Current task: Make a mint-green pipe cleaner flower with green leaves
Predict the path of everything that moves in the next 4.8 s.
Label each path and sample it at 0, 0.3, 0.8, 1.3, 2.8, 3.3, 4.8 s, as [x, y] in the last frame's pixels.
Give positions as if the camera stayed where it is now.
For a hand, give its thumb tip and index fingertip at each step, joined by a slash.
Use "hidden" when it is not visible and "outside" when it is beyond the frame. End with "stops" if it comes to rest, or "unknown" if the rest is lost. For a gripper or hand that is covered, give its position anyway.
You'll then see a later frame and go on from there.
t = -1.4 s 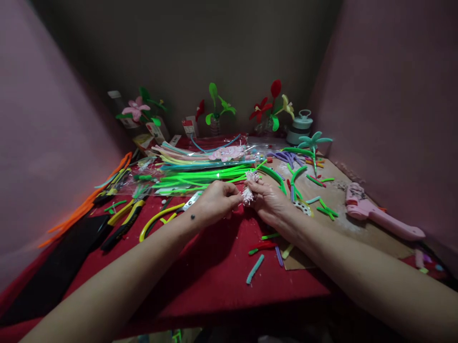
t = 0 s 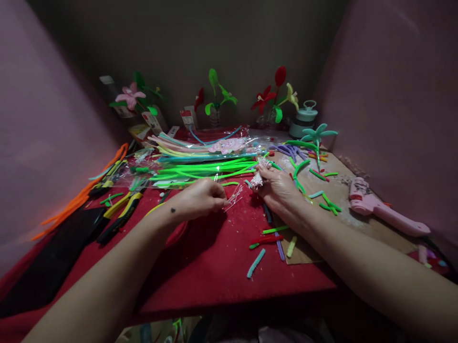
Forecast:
left hand: [230, 205]/[222, 212] [229, 196]/[225, 203] [250, 191]/[243, 203] [244, 209]/[233, 216] [251, 194]/[241, 204] [248, 206]/[234, 213] [251, 195]/[247, 201]
right hand: [256, 165]/[262, 166] [252, 169]/[258, 170] [247, 174]/[252, 176] [259, 165]/[264, 164] [248, 174]/[254, 177] [254, 169]/[262, 167] [250, 171]/[254, 172]

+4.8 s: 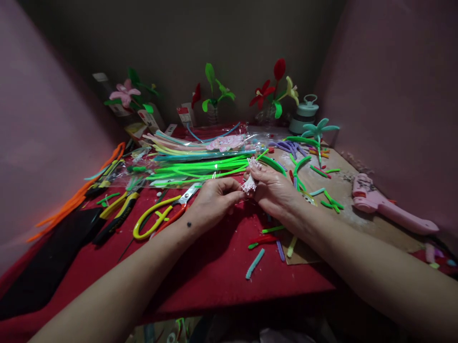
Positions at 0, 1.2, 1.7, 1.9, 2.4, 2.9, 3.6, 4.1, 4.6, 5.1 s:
thick bundle of pale pink flower stamens: [251, 176] [233, 181] [124, 140] [137, 144] [136, 154] stops
small bunch of thin pink flower stamens: [233, 200] [233, 200] [233, 200] [233, 200] [233, 200] [233, 200] [234, 196] [236, 192] [232, 190] [239, 183]
left hand: [248, 194]/[245, 200] [227, 188]/[226, 199] [136, 147]/[127, 149] [149, 145]/[135, 149] [202, 175]/[206, 179] [234, 187]/[240, 189] [243, 200]/[242, 201] [234, 182]/[232, 188] [238, 176]/[232, 181] [243, 180]/[235, 186]
right hand: [248, 169]/[252, 170] [237, 182]/[238, 175] [240, 180]/[239, 179] [241, 179]/[240, 178] [243, 179]/[244, 177] [251, 173]/[252, 173] [254, 170]/[253, 172] [258, 166]/[259, 167] [247, 173]/[248, 169] [242, 177]/[242, 178]

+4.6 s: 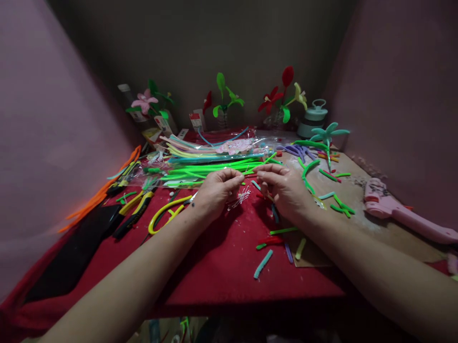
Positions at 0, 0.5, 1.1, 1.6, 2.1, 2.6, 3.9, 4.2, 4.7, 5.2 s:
small bunch of thin pink flower stamens: [242, 191] [249, 184] [250, 183] [250, 184] [264, 171] [270, 164] [254, 177] [248, 183] [249, 184] [255, 179]
left hand: [247, 177]/[242, 182] [253, 181]/[244, 187] [256, 183]/[251, 188] [256, 188]/[247, 196] [248, 189]/[252, 190] [270, 178]/[271, 179] [254, 178]/[247, 182] [255, 187]/[246, 193] [251, 188]/[246, 195] [242, 201]/[241, 208]
right hand: [257, 174]/[257, 171] [252, 178]/[251, 179] [253, 176]/[255, 178] [251, 179]/[252, 180] [267, 160]/[272, 161] [275, 154]/[280, 155] [259, 168]/[261, 170] [250, 179]/[250, 181] [249, 180]/[251, 183] [256, 171]/[258, 174]

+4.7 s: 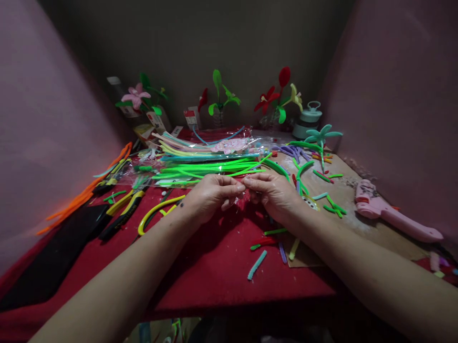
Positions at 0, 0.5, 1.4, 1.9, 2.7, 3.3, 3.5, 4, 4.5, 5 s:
small bunch of thin pink flower stamens: [243, 185] [250, 179] [252, 178] [251, 179] [245, 183] [241, 185] [241, 185] [242, 188] [250, 183] [250, 184]
left hand: [246, 188]/[241, 195] [237, 201]/[236, 208] [232, 198]/[227, 202] [230, 188]/[228, 197] [236, 181]/[233, 187] [243, 186]/[239, 191] [244, 186]/[240, 193] [247, 187]/[241, 196] [249, 197]/[247, 187] [245, 182]/[241, 188]
right hand: [244, 181]/[246, 184] [251, 172]/[253, 174] [252, 171]/[255, 172] [252, 171]/[254, 174] [244, 179]/[248, 181] [242, 182]/[244, 182] [244, 182]/[244, 182] [242, 184]/[243, 184] [250, 174]/[253, 175] [250, 174]/[254, 174]

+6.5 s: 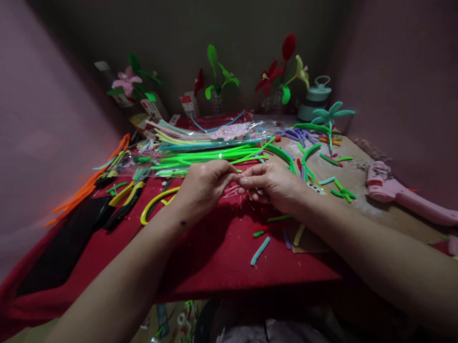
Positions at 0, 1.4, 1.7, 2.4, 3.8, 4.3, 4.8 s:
small bunch of thin pink flower stamens: [240, 178] [241, 175] [253, 177] [244, 175] [252, 173] [247, 175] [243, 178]
left hand: [235, 176]/[238, 179] [239, 176]/[240, 178] [234, 195]/[232, 199] [248, 175]/[240, 184] [237, 192]/[237, 197] [244, 175]/[236, 177] [248, 172]/[237, 172]
right hand: [239, 182]/[243, 185] [242, 173]/[246, 175] [245, 164]/[250, 168] [243, 169]/[246, 169] [250, 160]/[254, 164] [243, 167]/[249, 169] [241, 171]/[245, 171]

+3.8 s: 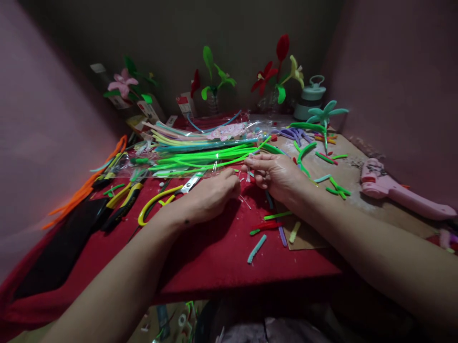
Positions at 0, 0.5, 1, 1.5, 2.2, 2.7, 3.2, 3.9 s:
small bunch of thin pink flower stamens: [248, 172] [243, 174] [239, 177] [244, 177] [245, 175] [245, 176] [241, 175] [241, 178]
left hand: [234, 192]/[234, 196] [240, 174]/[232, 176] [243, 171]/[233, 171] [233, 185]/[231, 186] [225, 189]/[222, 196] [211, 194]/[210, 200] [238, 174]/[230, 179] [244, 180]/[235, 185]
right hand: [246, 160]/[250, 163] [239, 166]/[245, 168] [236, 171]/[241, 170] [239, 166]/[245, 169] [242, 164]/[246, 165] [241, 165]/[246, 166] [239, 166]/[243, 167] [240, 168]/[242, 168]

